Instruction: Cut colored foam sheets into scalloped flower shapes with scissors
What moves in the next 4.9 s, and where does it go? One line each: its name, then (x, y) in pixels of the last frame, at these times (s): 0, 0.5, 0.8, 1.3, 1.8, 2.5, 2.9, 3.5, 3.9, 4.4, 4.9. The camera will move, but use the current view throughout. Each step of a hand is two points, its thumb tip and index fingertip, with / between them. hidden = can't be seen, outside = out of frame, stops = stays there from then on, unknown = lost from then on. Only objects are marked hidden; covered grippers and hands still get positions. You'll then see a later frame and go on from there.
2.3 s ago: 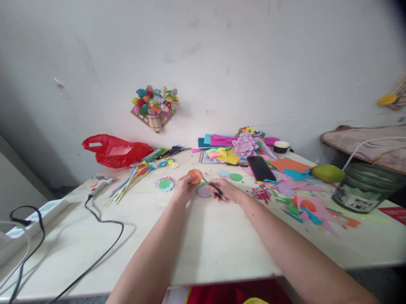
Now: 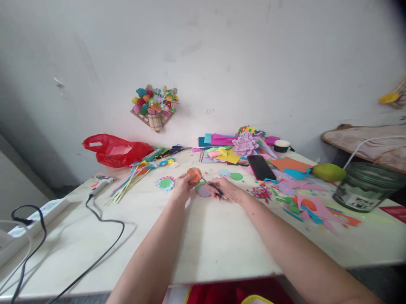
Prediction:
orange foam circle: (195, 175) (196, 175) (198, 176) (199, 177) (200, 177) (200, 177) (199, 177) (204, 182) (207, 186) (202, 178) (198, 177)
black-handled scissors: (211, 185) (211, 183) (210, 180) (210, 179) (210, 180) (211, 180) (211, 181) (218, 176) (216, 177) stops
left hand: (195, 175)/(194, 173) (196, 175)/(195, 173) (196, 175)/(195, 175) (198, 176)/(197, 176) (199, 177)/(200, 174) (199, 176)/(197, 176) (198, 176)/(194, 178) (203, 180)/(199, 182) (208, 185)/(204, 185) (204, 180)/(204, 178) (199, 177)/(198, 175)
right hand: (204, 188)/(209, 191) (205, 186)/(208, 189) (205, 185)/(210, 189) (206, 183)/(209, 188) (206, 184)/(211, 187) (204, 186)/(207, 186) (202, 187)/(206, 186) (209, 179)/(211, 173) (212, 183)/(209, 173) (211, 184)/(208, 175) (209, 181)/(213, 186)

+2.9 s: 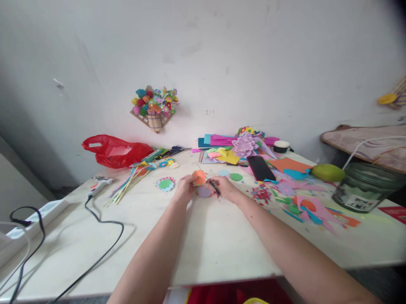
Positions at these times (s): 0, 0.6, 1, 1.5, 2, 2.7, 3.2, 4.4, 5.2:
orange foam circle: (199, 177) (203, 182) (207, 187) (202, 179) (198, 178) stops
black-handled scissors: (211, 182) (217, 177) (215, 178) (214, 177) (213, 180) (213, 184) stops
left hand: (198, 177)/(194, 178) (203, 181)/(198, 183) (208, 186)/(204, 186) (204, 180)/(203, 178) (199, 178)/(198, 176) stops
right hand: (202, 188)/(206, 187) (208, 179)/(210, 174) (212, 184)/(209, 174) (210, 185)/(208, 176) (208, 181)/(213, 186) (208, 189)/(214, 193) (207, 188)/(213, 192) stops

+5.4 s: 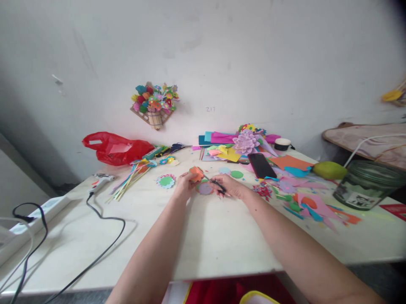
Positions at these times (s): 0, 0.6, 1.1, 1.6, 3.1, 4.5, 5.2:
orange foam circle: (197, 174) (197, 174) (197, 174) (198, 174) (202, 175) (202, 177) (208, 184)
left hand: (197, 175)/(198, 172) (197, 175)/(198, 172) (197, 175)/(199, 171) (197, 175)/(199, 170) (200, 176)/(202, 171) (201, 177)/(199, 176) (210, 185)/(206, 182)
right hand: (207, 186)/(211, 188) (207, 185)/(210, 187) (207, 186)/(210, 186) (207, 185)/(209, 185) (207, 182)/(209, 183) (207, 182)/(208, 180) (213, 179)/(213, 172)

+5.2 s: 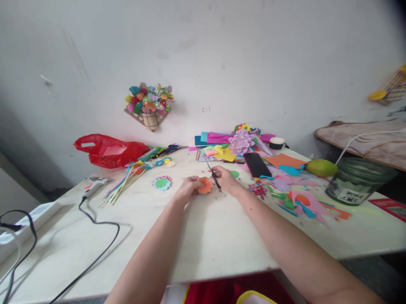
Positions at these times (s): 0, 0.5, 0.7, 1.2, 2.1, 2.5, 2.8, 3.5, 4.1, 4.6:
orange foam circle: (204, 185) (199, 177) (197, 175) stops
left hand: (206, 185)/(202, 183) (201, 179)/(200, 176) (198, 177)/(197, 175) (195, 176)/(193, 175) (195, 177)/(194, 174) (195, 177)/(195, 174) stops
right hand: (209, 180)/(209, 173) (206, 179)/(208, 176) (206, 178)/(210, 182) (206, 182)/(210, 188) (205, 185)/(209, 188) (205, 185)/(209, 188) (206, 186)/(210, 189) (205, 187)/(211, 189) (206, 187)/(212, 190) (204, 187)/(209, 188)

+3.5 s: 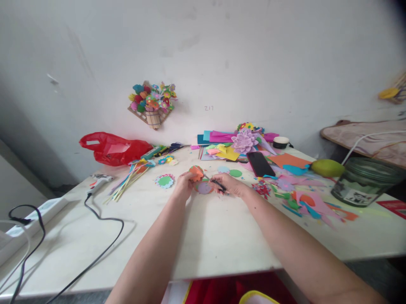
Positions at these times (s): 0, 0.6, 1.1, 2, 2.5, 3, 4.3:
right hand: (208, 186)/(214, 188) (209, 186)/(214, 189) (207, 186)/(211, 187) (206, 182)/(210, 185) (207, 180)/(211, 185) (204, 180)/(210, 185) (207, 178)/(210, 175)

